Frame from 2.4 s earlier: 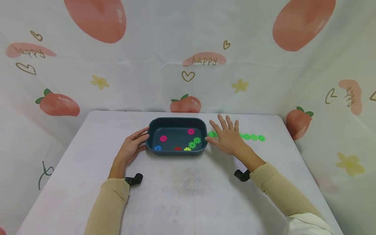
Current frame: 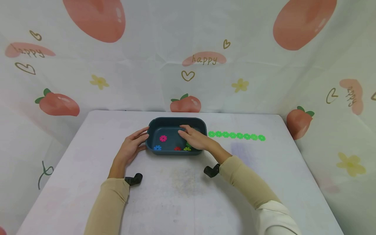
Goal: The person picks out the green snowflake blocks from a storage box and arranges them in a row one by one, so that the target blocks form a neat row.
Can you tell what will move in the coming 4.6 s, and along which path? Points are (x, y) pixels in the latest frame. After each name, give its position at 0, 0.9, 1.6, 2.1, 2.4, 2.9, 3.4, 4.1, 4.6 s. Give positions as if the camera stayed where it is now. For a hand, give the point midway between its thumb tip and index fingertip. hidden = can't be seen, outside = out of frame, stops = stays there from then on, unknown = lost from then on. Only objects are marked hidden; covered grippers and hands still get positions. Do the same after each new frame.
green snowflake block: hidden (178, 140) (178, 139) (177, 140) (178, 139) (179, 128) (190, 120) (207, 122) (219, 124)
right hand: (177, 129) (171, 131) (172, 137) (173, 141) (174, 140) (176, 128) (188, 120) (205, 121) (218, 122)

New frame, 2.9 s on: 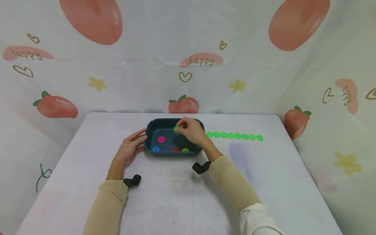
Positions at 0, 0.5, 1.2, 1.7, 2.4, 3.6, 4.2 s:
green snowflake block: (177, 129) (188, 121) (205, 123) (217, 125) (236, 128) (267, 133) (267, 137)
right hand: (174, 129) (186, 121) (203, 121) (215, 123) (235, 127) (269, 132) (269, 137)

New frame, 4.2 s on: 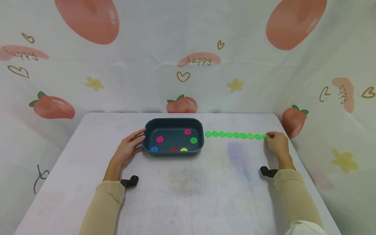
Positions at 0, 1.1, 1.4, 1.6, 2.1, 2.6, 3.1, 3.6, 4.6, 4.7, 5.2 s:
right hand: (267, 136) (247, 127) (239, 127) (233, 127) (221, 129) (214, 131) (207, 129) (195, 127) (174, 130) (174, 130) (174, 133)

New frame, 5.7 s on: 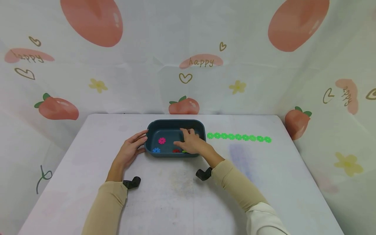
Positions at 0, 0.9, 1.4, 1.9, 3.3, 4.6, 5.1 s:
green snowflake block: hidden (177, 140) (176, 141) (177, 140) (190, 127) (216, 128) (231, 131)
right hand: (175, 136) (172, 136) (173, 140) (173, 142) (187, 126) (216, 126) (230, 129)

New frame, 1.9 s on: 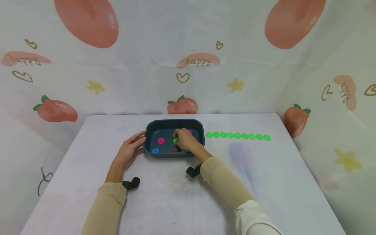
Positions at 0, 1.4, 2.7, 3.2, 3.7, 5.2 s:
green snowflake block: (176, 140) (188, 127) (215, 127) (229, 130) (243, 132) (273, 135)
right hand: (171, 142) (185, 126) (214, 126) (229, 128) (243, 130) (275, 133)

